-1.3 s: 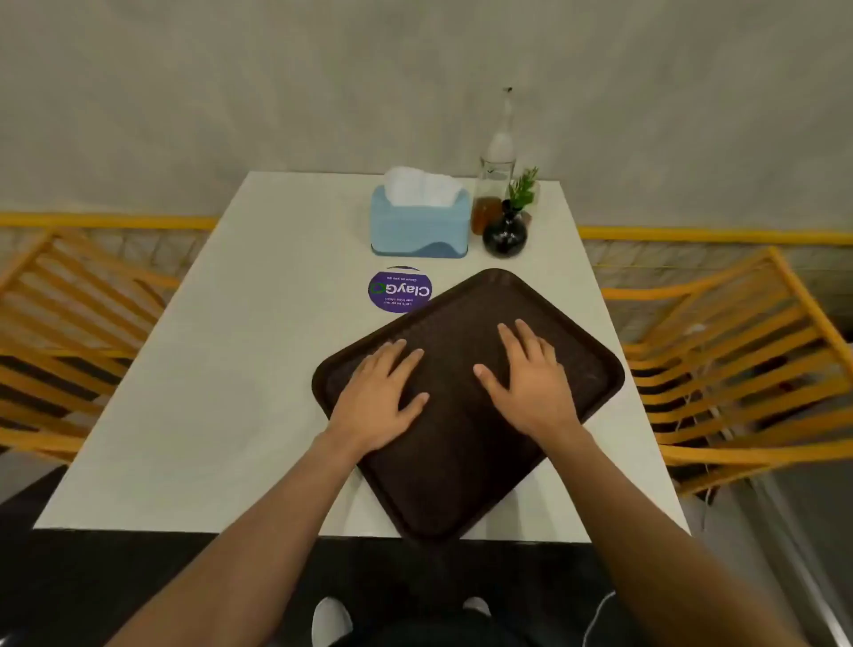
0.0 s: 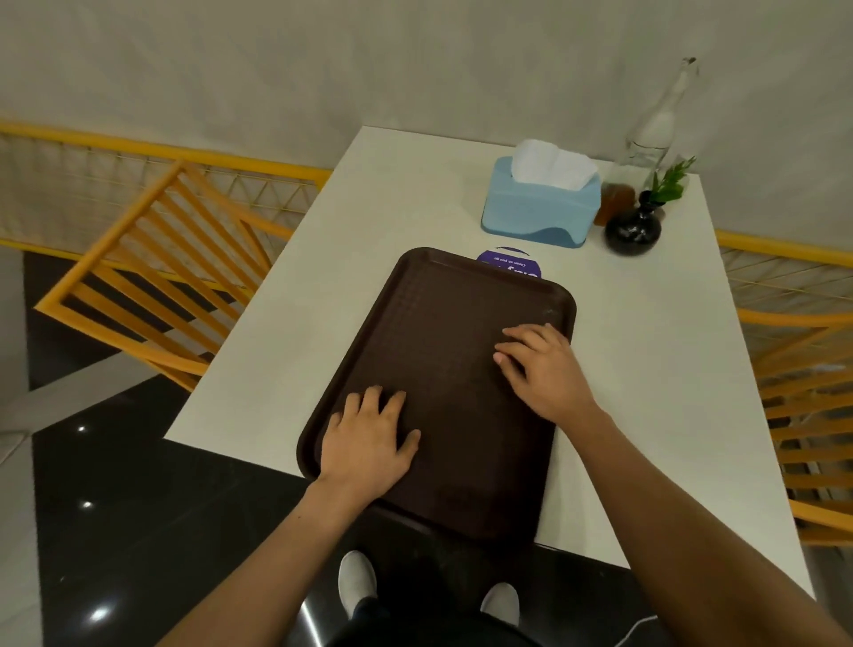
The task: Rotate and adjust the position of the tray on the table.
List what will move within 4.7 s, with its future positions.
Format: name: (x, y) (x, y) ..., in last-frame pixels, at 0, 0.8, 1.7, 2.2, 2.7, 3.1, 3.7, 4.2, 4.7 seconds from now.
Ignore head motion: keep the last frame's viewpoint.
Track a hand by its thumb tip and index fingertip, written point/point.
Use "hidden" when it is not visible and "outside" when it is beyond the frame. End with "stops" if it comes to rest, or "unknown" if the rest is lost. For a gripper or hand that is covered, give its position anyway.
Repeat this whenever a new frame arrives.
dark brown tray: (446, 387) (455, 379) (388, 333) (366, 321) (380, 322) (382, 306) (381, 313) (381, 315) (375, 316)
left hand: (418, 426)/(401, 389) (344, 365)/(346, 335) (284, 315)/(284, 290) (258, 298)/(259, 272) (272, 303)/(273, 278) (278, 290)/(279, 265) (277, 296)/(278, 269) (281, 296)/(281, 269) (321, 257)/(324, 228)
right hand: (500, 355)/(499, 346) (538, 402)/(556, 378) (449, 322)/(474, 297) (416, 315)/(441, 297) (418, 336)/(452, 308) (421, 322)/(455, 297) (419, 327)/(456, 302) (419, 327)/(456, 303) (453, 298)/(485, 285)

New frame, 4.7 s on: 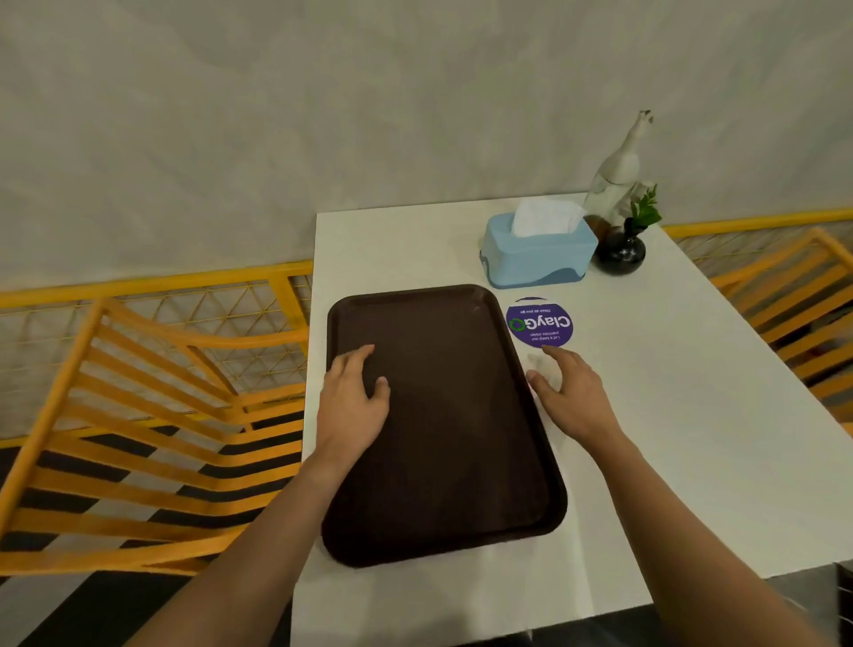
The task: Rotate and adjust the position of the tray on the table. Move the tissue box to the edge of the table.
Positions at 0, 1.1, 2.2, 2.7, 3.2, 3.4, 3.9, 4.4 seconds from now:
dark brown tray: (433, 411) (409, 370) stops
light blue tissue box: (538, 247) (541, 245) (460, 225) (374, 230) (362, 229) (366, 236) (362, 217) (362, 207)
left hand: (382, 375)/(369, 343) (542, 264)/(502, 233) (452, 244)/(419, 213) (357, 248)/(327, 218) (343, 245)/(316, 217) (349, 250)/(323, 225) (344, 239)/(321, 215) (341, 236)/(314, 205)
right hand: (530, 371)/(546, 347) (569, 264)/(590, 231) (492, 247)/(514, 211) (402, 249)/(426, 214) (381, 246)/(407, 215) (383, 251)/(410, 223) (380, 229)/(404, 205) (383, 225)/(401, 205)

